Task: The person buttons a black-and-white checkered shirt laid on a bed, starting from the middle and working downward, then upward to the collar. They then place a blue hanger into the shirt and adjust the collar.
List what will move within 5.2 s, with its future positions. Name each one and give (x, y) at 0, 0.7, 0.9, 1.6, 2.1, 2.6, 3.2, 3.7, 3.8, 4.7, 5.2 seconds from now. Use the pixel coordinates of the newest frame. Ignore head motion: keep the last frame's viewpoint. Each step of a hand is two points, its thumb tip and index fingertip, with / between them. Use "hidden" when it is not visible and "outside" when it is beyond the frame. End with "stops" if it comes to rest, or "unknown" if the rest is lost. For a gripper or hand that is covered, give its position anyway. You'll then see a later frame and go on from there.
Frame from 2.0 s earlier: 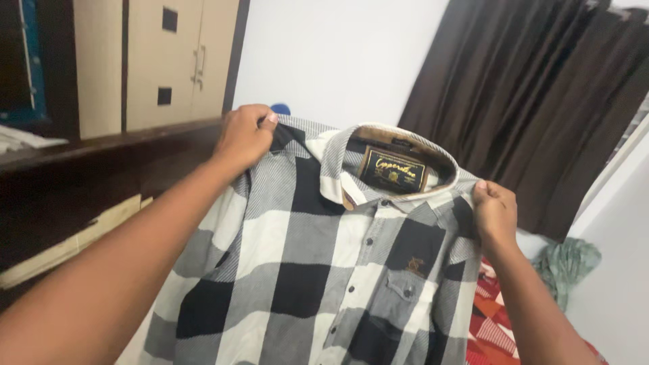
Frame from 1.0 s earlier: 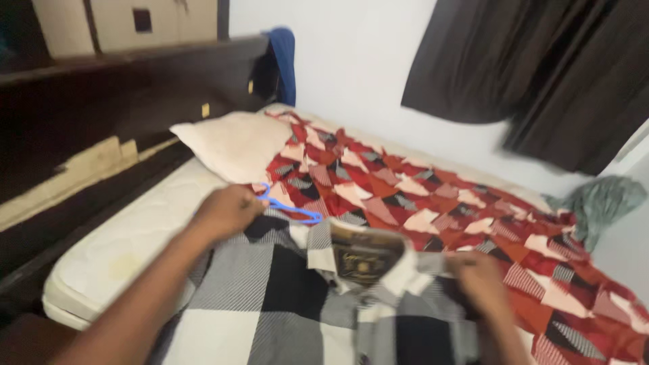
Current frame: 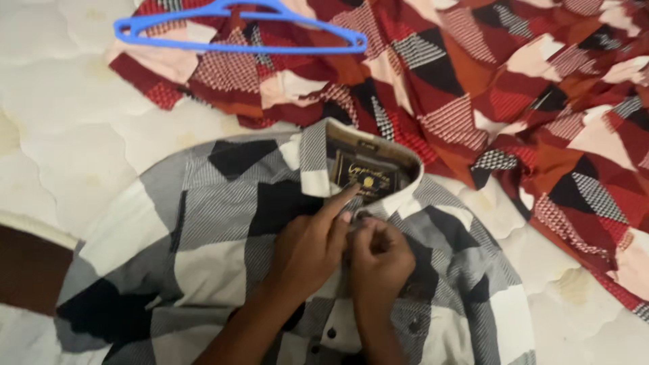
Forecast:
black-and-white checkered shirt: (324, 319) (325, 309) (327, 303) (325, 301) (328, 306) (325, 305) (325, 291) (328, 292) (329, 291) (335, 296) (330, 302)
left hand: (347, 221)/(353, 195) (361, 223)/(359, 214) (363, 223)/(358, 223) (356, 215)/(357, 213) (361, 221)/(360, 215) (339, 209)/(331, 204) (328, 193)/(319, 202) (342, 208)/(334, 202) (344, 206)/(336, 197) (353, 214)/(342, 204) (357, 215)/(341, 202)
right hand: (364, 224)/(365, 224) (378, 224)/(370, 223) (374, 228)/(371, 229) (368, 226)/(357, 229) (373, 228)/(359, 234) (387, 228)/(382, 232) (390, 232)/(425, 220) (381, 222)/(381, 231) (387, 221)/(386, 228) (364, 224)/(384, 205) (363, 222)/(385, 224)

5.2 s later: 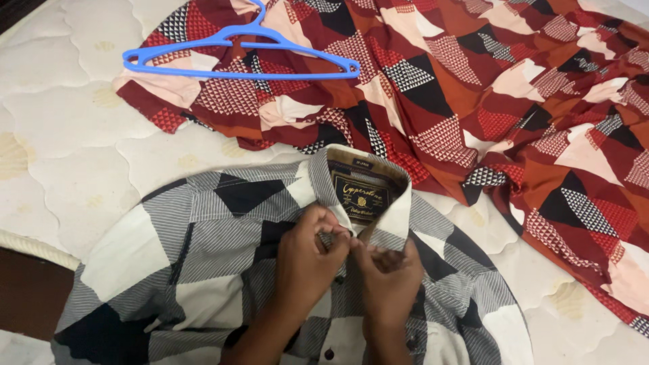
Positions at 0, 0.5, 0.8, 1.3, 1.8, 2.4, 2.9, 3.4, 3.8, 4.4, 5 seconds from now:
black-and-white checkered shirt: (327, 326) (323, 339) (321, 338) (323, 336) (331, 329) (331, 331) (331, 333) (330, 333) (330, 336) (334, 336) (335, 339)
left hand: (349, 236)/(332, 224) (348, 238)/(328, 223) (348, 235)/(326, 225) (357, 239)/(333, 229) (346, 230)/(334, 224) (336, 234)/(328, 224) (321, 263)/(322, 255) (347, 264)/(316, 216) (352, 270)/(320, 266) (352, 286)/(332, 266) (347, 265)/(320, 269)
right hand: (355, 243)/(377, 243) (358, 245)/(379, 245) (359, 245)/(381, 246) (357, 241)/(378, 232) (354, 241)/(378, 224) (352, 255)/(360, 258) (357, 271)/(362, 266) (361, 285)/(360, 283) (361, 278)/(356, 280) (369, 277)/(363, 281) (377, 277)/(370, 272)

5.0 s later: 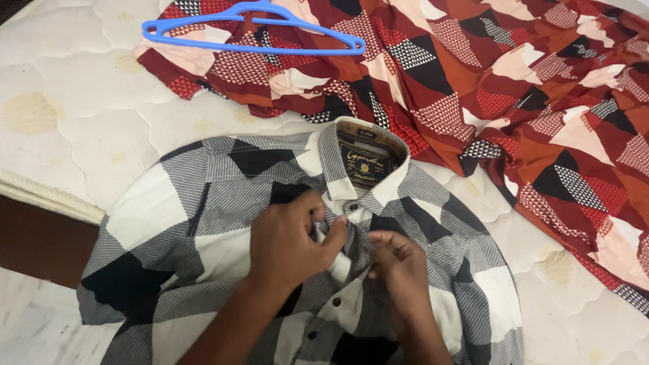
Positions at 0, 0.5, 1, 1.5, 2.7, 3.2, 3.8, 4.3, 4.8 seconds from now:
black-and-white checkered shirt: (333, 294) (331, 296) (332, 296) (335, 298) (329, 295) (326, 291) (341, 254) (329, 197) (328, 204)
left hand: (346, 227)/(321, 231) (350, 246)/(335, 249) (352, 250)/(340, 241) (350, 250)/(347, 247) (349, 241)/(348, 241) (298, 183)/(273, 155) (273, 68)/(231, 25) (331, 222)/(323, 219) (337, 228)/(328, 223)
right hand: (374, 245)/(367, 240) (366, 248)/(368, 235) (362, 248)/(370, 231) (360, 256)/(374, 231) (361, 249)/(380, 234) (402, 220)/(435, 205) (477, 126)/(512, 108) (340, 224)/(343, 220) (346, 222)/(342, 220)

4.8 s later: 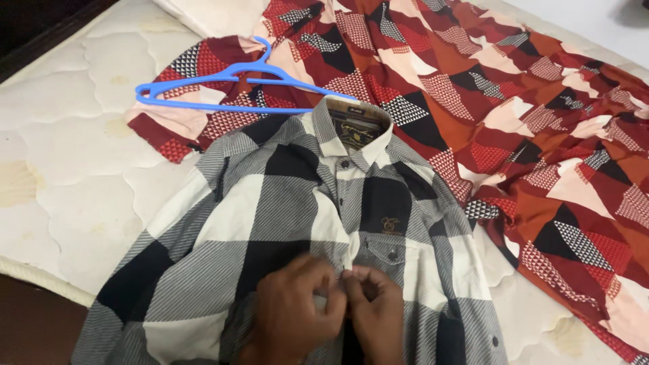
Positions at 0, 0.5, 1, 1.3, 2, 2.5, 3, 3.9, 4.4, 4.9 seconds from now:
left hand: (339, 286)/(329, 280) (333, 271)/(328, 269) (329, 272)/(330, 271) (326, 299)/(307, 309) (331, 290)/(325, 273) (317, 298)/(306, 297) (336, 270)/(329, 269) (333, 265)/(332, 260) (334, 264)/(328, 256) (332, 263)/(326, 243)
right hand: (347, 276)/(343, 274) (346, 275)/(340, 273) (359, 273)/(349, 280) (369, 275)/(365, 273) (351, 273)/(343, 273) (351, 274)/(345, 272) (343, 276)/(338, 274) (339, 278)/(338, 269) (341, 285)/(337, 275) (339, 273)/(340, 274)

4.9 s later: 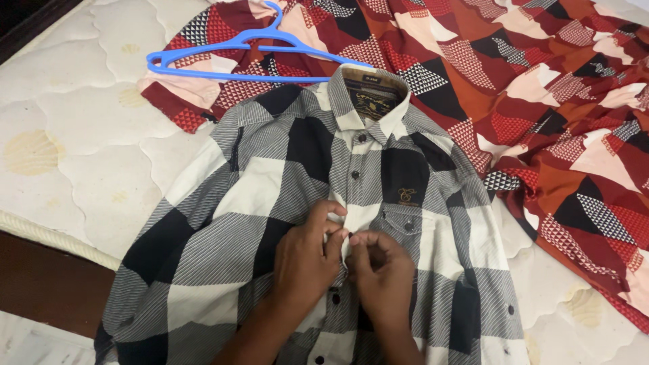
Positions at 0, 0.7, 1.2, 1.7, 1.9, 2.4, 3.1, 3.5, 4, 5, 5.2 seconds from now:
black-and-white checkered shirt: (337, 229) (343, 233) (345, 246) (342, 254) (345, 257) (340, 244) (341, 245) (340, 245) (345, 251) (351, 250) (351, 250)
left hand: (346, 229)/(340, 209) (346, 222)/(333, 213) (333, 261)/(329, 266) (337, 296)/(322, 281) (340, 280)/(330, 276) (334, 266)/(328, 252) (348, 301)/(338, 300) (347, 307)/(341, 301) (326, 329)/(313, 329) (350, 309)/(346, 301) (346, 309)/(341, 307)
right hand: (353, 239)/(354, 241) (368, 236)/(366, 237) (355, 276)/(356, 279) (357, 302)/(360, 299) (349, 300)/(356, 294) (351, 300)/(360, 288) (352, 294)/(345, 303) (353, 297)/(347, 305) (367, 304)/(375, 304) (366, 294)/(364, 284) (361, 311)/(365, 292)

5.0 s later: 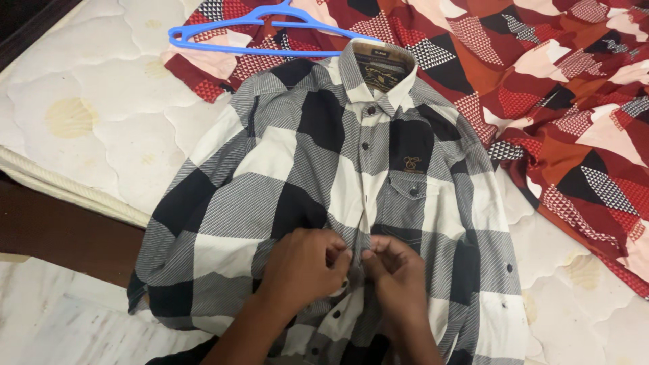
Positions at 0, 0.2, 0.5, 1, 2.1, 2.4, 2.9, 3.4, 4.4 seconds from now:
black-and-white checkered shirt: (350, 210) (350, 211) (349, 210) (348, 210) (350, 203) (350, 203) (374, 93) (344, 136) (347, 156)
left hand: (346, 261)/(343, 254) (343, 262)/(339, 261) (344, 260)/(340, 258) (345, 258)/(344, 257) (308, 193)/(295, 177) (268, 129)/(229, 96) outside (335, 226)/(323, 212) (351, 217)/(349, 209)
right hand: (363, 251)/(362, 243) (358, 267)/(363, 250) (354, 269)/(357, 257) (360, 264)/(354, 255) (398, 231)/(411, 221) (442, 179)/(489, 172) (536, 61)/(587, 31) (344, 240)/(355, 230) (365, 217)/(357, 222)

